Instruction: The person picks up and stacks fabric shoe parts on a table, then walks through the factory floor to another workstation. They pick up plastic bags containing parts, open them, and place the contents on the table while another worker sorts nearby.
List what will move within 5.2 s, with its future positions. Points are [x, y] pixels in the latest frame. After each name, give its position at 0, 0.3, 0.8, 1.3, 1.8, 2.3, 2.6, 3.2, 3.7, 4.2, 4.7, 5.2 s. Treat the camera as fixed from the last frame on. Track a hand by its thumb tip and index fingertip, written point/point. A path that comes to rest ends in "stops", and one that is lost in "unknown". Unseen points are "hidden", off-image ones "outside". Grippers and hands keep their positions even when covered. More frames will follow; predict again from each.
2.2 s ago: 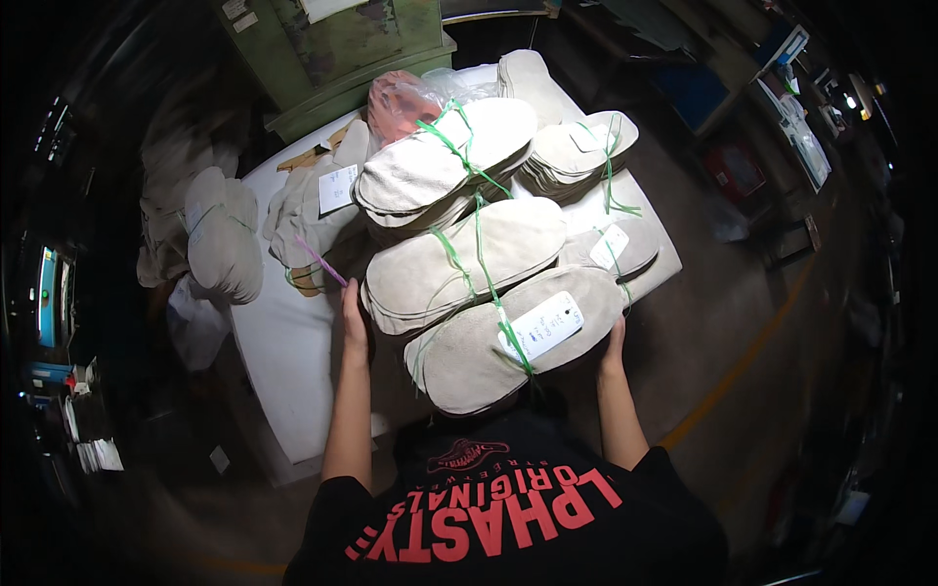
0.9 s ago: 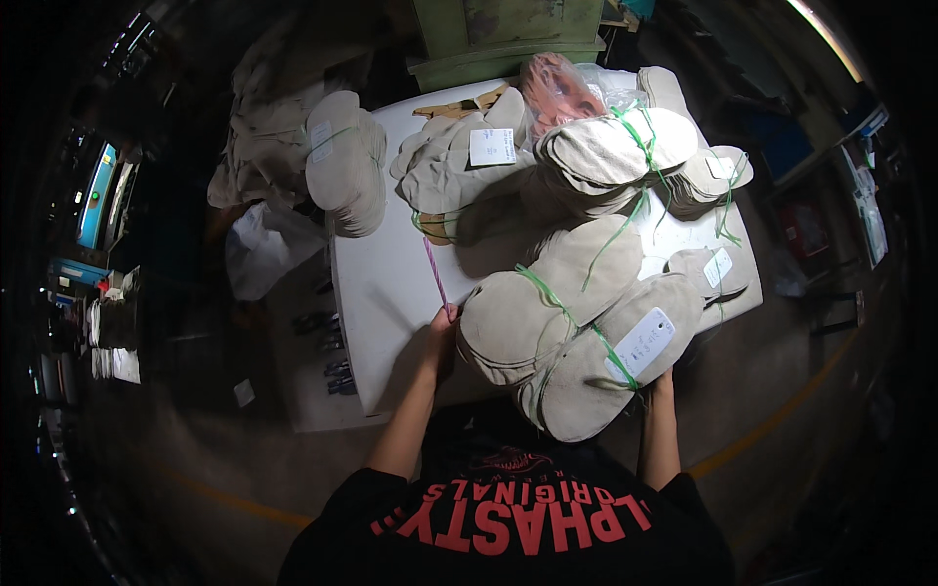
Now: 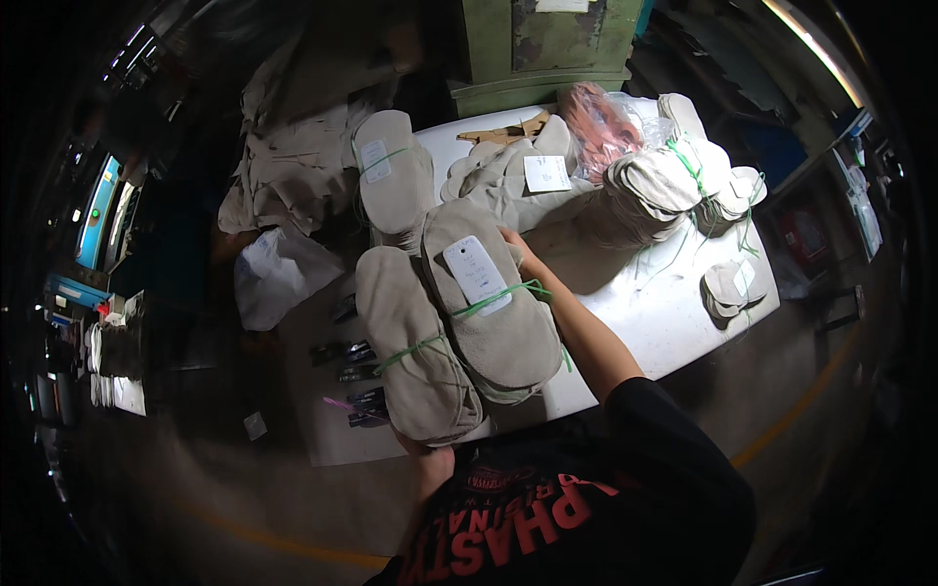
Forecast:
pink pen: [346, 406] [339, 397] [281, 383] [501, 370] [481, 382] [519, 346] [546, 303] [533, 335] [529, 337] [528, 337] [539, 344] hidden
tagged insole bundle with green bow: [667, 173] [667, 173] [667, 173] [667, 173] [667, 171] [675, 174] [655, 223] [615, 321] [605, 324] [603, 333] [601, 337] [619, 327]
untagged insole bundle with green tie: hidden hidden hidden hidden hidden hidden [716, 179] [716, 179] [679, 193] [701, 241] [696, 238] [657, 202]
left hand: [407, 426]/[399, 405] [393, 421]/[394, 405] [356, 393]/[339, 374] [557, 368]/[549, 359] [541, 366]/[539, 376] [580, 351]/[575, 356] [572, 326]/[586, 302] [574, 349]/[559, 338] [568, 353]/[552, 344] [567, 354]/[554, 347] [574, 355]/[561, 349] [575, 357]/[555, 349]
right hand: [483, 242]/[476, 237] [524, 249]/[509, 248] [695, 247]/[686, 239] [687, 196]/[675, 202] [676, 190]/[675, 194] [685, 190]/[689, 182] [682, 257]/[671, 215] [683, 326]/[681, 314] [662, 201]/[670, 214] [684, 255]/[679, 247] [696, 240]/[701, 238] [673, 182]/[656, 184]

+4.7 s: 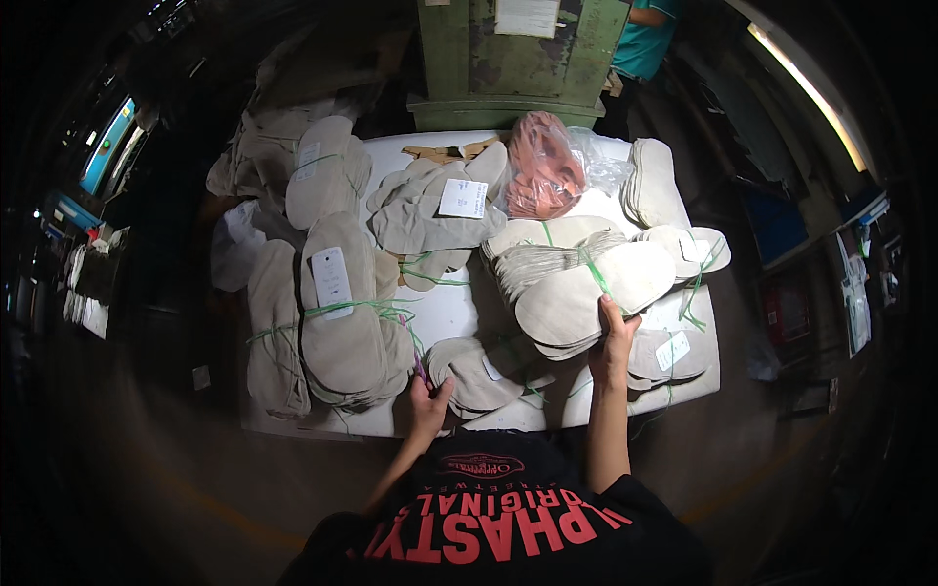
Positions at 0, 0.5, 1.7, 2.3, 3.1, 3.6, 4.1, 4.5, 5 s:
pink pen: [419, 362] hidden [425, 382] [426, 382] [427, 382] [423, 378] [418, 374] [422, 371] hidden
tagged insole bundle with green bow: [484, 372] [510, 367] [485, 377] [499, 375] [503, 372] [499, 380] [505, 371] [498, 371] [509, 366]
untagged insole bundle with green tie: [594, 293] [530, 243] [385, 193] [385, 193] [385, 193] [381, 186] stops
untagged insole bundle with green tie: [539, 265] [539, 265] [539, 265] [539, 265] [539, 265] [539, 265] [539, 265] [553, 295] [441, 144]
loose pile of grey fabric pieces: [435, 205] [435, 205] [460, 206] [455, 188] [468, 184] stops
left hand: [451, 382]/[442, 373] [457, 385]/[441, 372] [456, 395]/[441, 391] [459, 398]/[442, 395] [456, 397]/[442, 383] [455, 405]/[438, 393] [451, 391]/[439, 384] [449, 386]/[441, 375] [457, 389]/[445, 377]
right hand: [606, 295]/[623, 296] [572, 225]/[559, 225] [424, 244]/[424, 213] [430, 222]/[427, 190] [435, 184]/[447, 144] [388, 201]/[409, 205] [525, 294]/[526, 237] [571, 314]/[551, 265] [466, 157]/[481, 104]

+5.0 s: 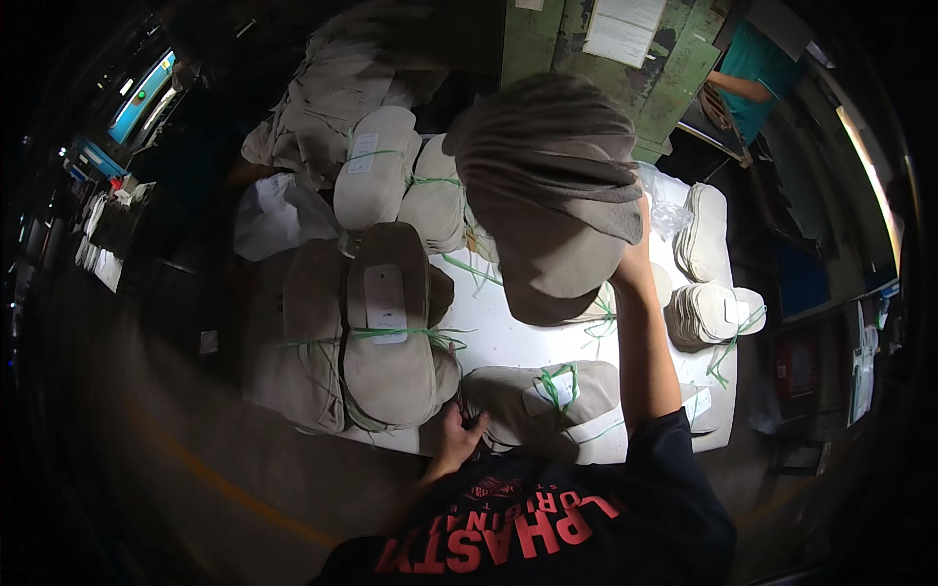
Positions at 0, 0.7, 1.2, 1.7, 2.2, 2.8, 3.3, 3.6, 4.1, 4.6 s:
pink pen: hidden hidden [455, 398] [453, 394] [458, 392] [461, 397] [463, 400] [460, 377] [463, 374] hidden
tagged insole bundle with green bow: [542, 398] [523, 406] [537, 398] [534, 401] [543, 401] [520, 403] [529, 405] [527, 414] [552, 338] [420, 115]
untagged insole bundle with green tie: [550, 190] [435, 177] [435, 181] [435, 181] [435, 181] hidden hidden hidden hidden hidden
untagged insole bundle with green tie: [601, 303] [601, 303] [590, 291] [588, 332] [554, 293] [424, 169] [426, 167] [426, 167] [426, 167] hidden
left hand: [487, 414]/[475, 399] [486, 425]/[467, 414] [483, 415]/[469, 404] [482, 411]/[472, 399] [484, 412]/[474, 396] [490, 418]/[470, 409] [489, 412]/[474, 407] [492, 413]/[472, 413] [472, 401]/[479, 410] [470, 402]/[485, 416]
right hand: [565, 202]/[584, 142] [450, 177]/[470, 174] [606, 288]/[609, 255] [589, 354]/[613, 315] [560, 290]/[570, 233] [423, 169]/[458, 167] [527, 377]/[533, 355] [544, 423]/[541, 384] [559, 355]/[564, 309] [443, 92]/[443, 100]

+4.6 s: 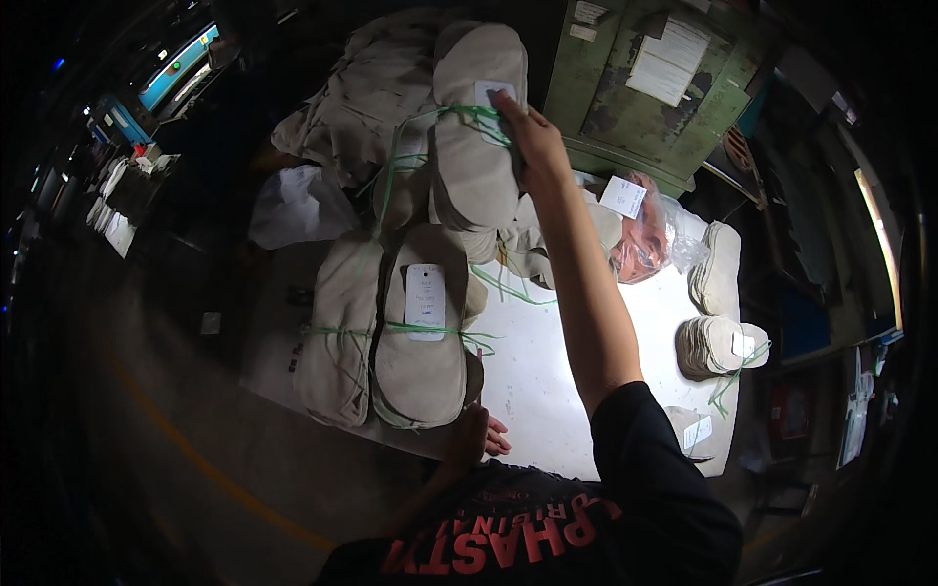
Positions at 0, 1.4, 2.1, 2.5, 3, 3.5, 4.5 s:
pink pen: hidden [479, 373] [494, 377] [497, 379] [482, 376] [466, 373] [474, 335]
tagged insole bundle with green bow: [478, 125] [467, 156] stops
thin tagged insole bundle: [692, 432] [692, 432] [689, 434] [658, 427] [520, 343] [508, 350] [513, 354]
thick tagged insole bundle: [723, 347] [723, 347] [723, 347] [723, 347] [723, 347] [723, 347] [688, 339]
left hand: [483, 410]/[495, 426] [482, 405]/[483, 417] [490, 409]/[487, 420] [495, 410]/[492, 419] [473, 407]/[480, 417] [469, 406]/[475, 419] [508, 390]/[486, 382]
right hand: [503, 106]/[498, 114] [605, 446]/[601, 441] [678, 438]/[668, 449] [663, 422]/[668, 414] [533, 348]/[541, 330] [515, 373]/[525, 356] [685, 344]/[674, 349]

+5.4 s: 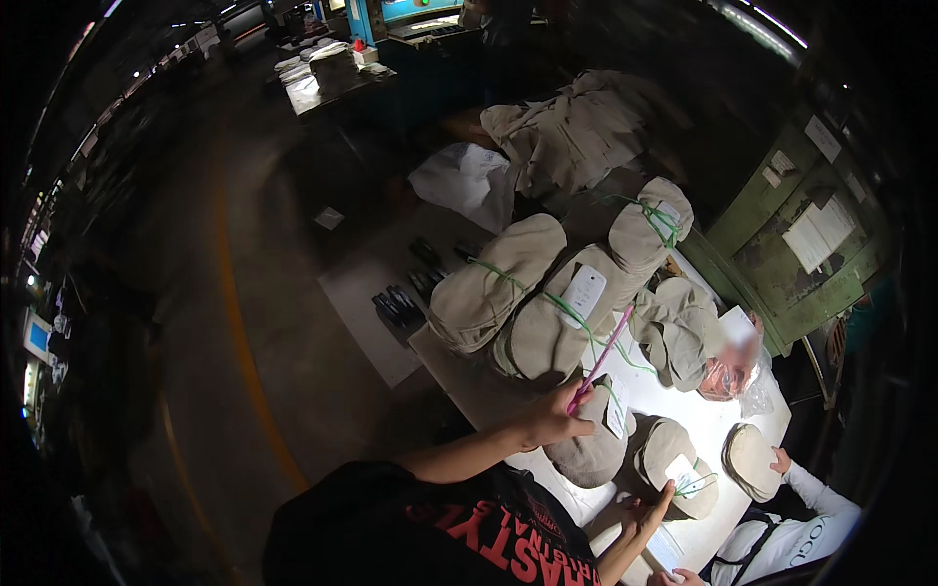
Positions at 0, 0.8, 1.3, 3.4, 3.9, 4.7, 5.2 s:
pink pen: [601, 359] [564, 339] [596, 374] [302, 437] [312, 533] [279, 527] [205, 483]
thick tagged insole bundle: [676, 467] [594, 407] [609, 447] hidden hidden hidden hidden
left hand: [593, 430]/[582, 407] [576, 429]/[550, 399] [582, 460]/[568, 433] [320, 460]/[326, 465] [340, 553]/[338, 552] [278, 526]/[291, 523] [269, 524]/[274, 523]
right hand: [675, 481]/[661, 480] [625, 398]/[612, 389] [659, 428]/[630, 407] [394, 506]/[380, 496] [280, 577]/[286, 584] [277, 418]/[287, 417] [234, 417]/[242, 417]

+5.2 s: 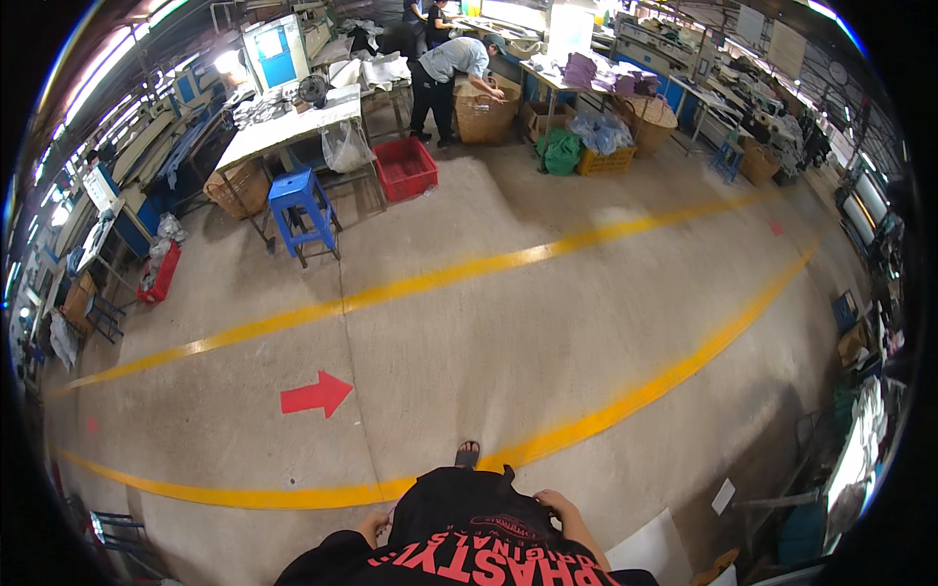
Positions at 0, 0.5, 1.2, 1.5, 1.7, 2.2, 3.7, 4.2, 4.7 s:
pink pen: [443, 427] [494, 317] [534, 290] [591, 190] [610, 169] [592, 182] [633, 196] [574, 168] [530, 153]
left hand: [391, 521]/[393, 526] [483, 327]/[481, 336] [534, 285]/[534, 294] [584, 193]/[578, 199] [604, 173]/[601, 177] [601, 191]/[603, 192] [642, 189]/[640, 195] [586, 167]/[586, 170] [543, 155]/[545, 157]
right hand: [534, 496]/[533, 499] [597, 416]/[590, 417] [640, 309]/[637, 313] [661, 258]/[658, 258] [669, 258]/[666, 259] [697, 205]/[697, 205] [609, 133]/[607, 134] [589, 128]/[587, 129] [550, 118]/[546, 120]

